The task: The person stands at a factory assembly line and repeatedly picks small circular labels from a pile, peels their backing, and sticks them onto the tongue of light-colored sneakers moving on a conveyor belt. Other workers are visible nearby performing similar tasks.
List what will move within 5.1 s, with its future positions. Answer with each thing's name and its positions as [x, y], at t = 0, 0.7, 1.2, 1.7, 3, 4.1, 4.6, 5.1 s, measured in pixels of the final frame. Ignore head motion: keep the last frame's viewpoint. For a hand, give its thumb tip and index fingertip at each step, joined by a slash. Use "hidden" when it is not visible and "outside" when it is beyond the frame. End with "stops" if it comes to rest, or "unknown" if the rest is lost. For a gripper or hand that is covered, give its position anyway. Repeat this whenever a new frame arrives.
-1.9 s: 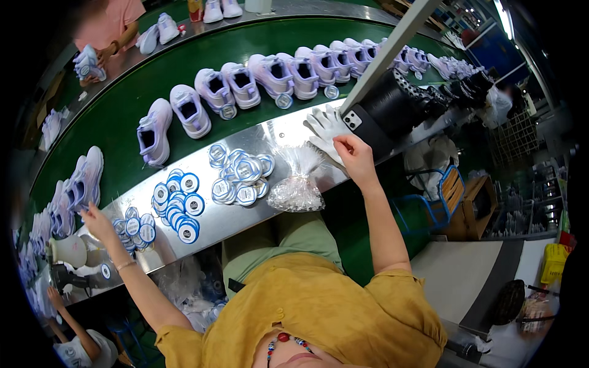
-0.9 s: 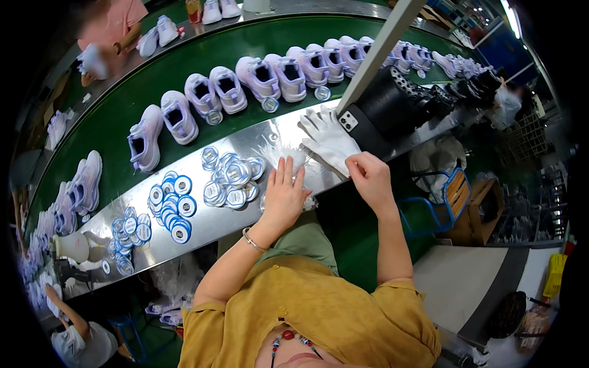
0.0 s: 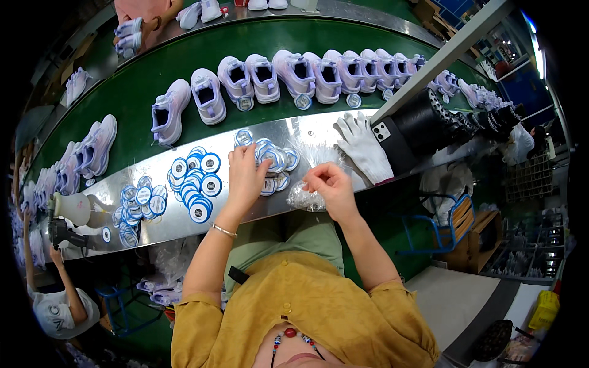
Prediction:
round pale blue-rimmed tag: hidden [263, 160] [257, 174] [250, 178] [237, 218] hidden [217, 184] [217, 197]
round blue tag with black center: hidden hidden hidden hidden [210, 164] [208, 166] [205, 193] [211, 199]
left hand: [267, 160]/[260, 151] [265, 162]/[257, 156] [263, 173]/[261, 169] [254, 176]/[253, 174] [213, 193]/[211, 190] [207, 166]/[207, 166] [218, 186]/[216, 184] [210, 200]/[212, 200]
right hand: [310, 177]/[312, 176] [289, 175]/[290, 174] [272, 169]/[271, 170] [267, 177]/[272, 175] [236, 211]/[239, 214] [232, 189]/[237, 191] [224, 182]/[228, 184] [217, 206]/[220, 201]

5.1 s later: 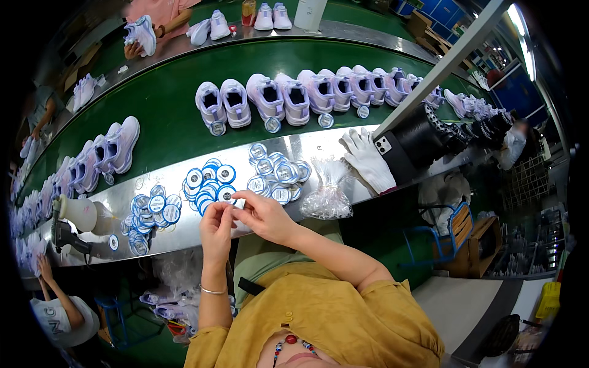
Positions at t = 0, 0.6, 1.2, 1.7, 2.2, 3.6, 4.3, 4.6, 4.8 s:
round pale blue-rimmed tag: [237, 204] [182, 219] hidden hidden hidden hidden hidden hidden hidden
left hand: [230, 208]/[231, 208] [141, 194]/[145, 195] [134, 177]/[124, 173] [323, 189]/[325, 176] [341, 191]/[340, 170] [340, 187]/[337, 175] [309, 204]/[311, 203] [287, 190]/[289, 192] [299, 171]/[299, 174]
right hand: [239, 212]/[241, 208] [191, 226]/[190, 217] [341, 155]/[339, 154] [330, 150]/[332, 148] [337, 148]/[337, 143] [360, 172]/[358, 173] [312, 197]/[310, 196] [334, 177]/[330, 176] [344, 169]/[340, 169]

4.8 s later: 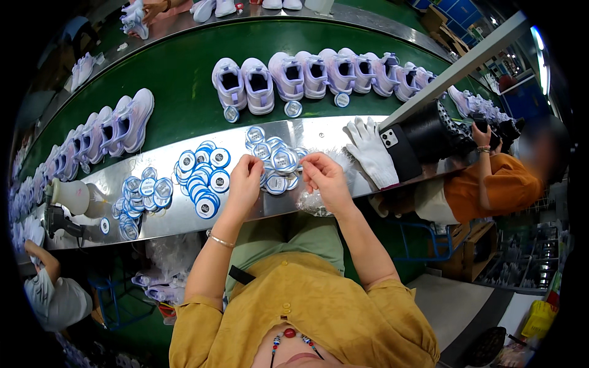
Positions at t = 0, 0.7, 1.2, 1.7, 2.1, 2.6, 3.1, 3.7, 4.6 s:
round pale blue-rimmed tag: hidden [276, 158] [278, 160] [280, 172] [282, 175] [287, 176] [289, 200] [276, 202] [289, 188]
left hand: [259, 163]/[259, 166] [280, 155]/[272, 155] [279, 158]/[272, 158] [286, 172]/[281, 167] [288, 174]/[287, 171] [291, 177]/[288, 172] [284, 190]/[286, 190] [273, 194]/[270, 194] [251, 149]/[246, 148]
right hand: [305, 164]/[301, 165] [295, 166]/[297, 157] [292, 163]/[291, 162] [295, 169]/[293, 169] [298, 172]/[303, 169] [302, 175]/[307, 177] [297, 193]/[298, 192] [282, 189]/[279, 191] [286, 179]/[288, 184]

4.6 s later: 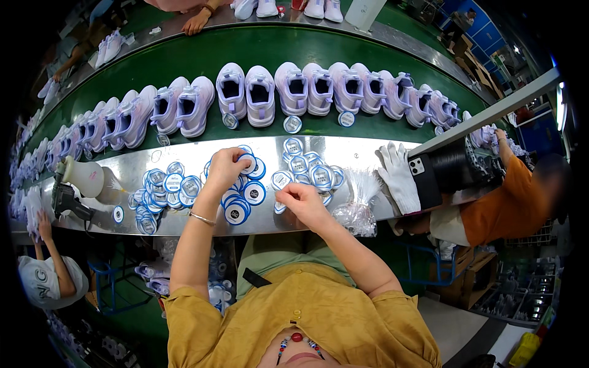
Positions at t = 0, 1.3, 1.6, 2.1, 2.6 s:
left hand: [248, 161]/[244, 160] [228, 196]/[230, 199] [175, 163]/[175, 166] [249, 187]/[254, 188] [327, 185]/[326, 176]
right hand: [278, 196]/[280, 201] [274, 215]/[275, 192] [284, 209]/[284, 189] [300, 201]/[295, 195] [379, 178]/[371, 175]

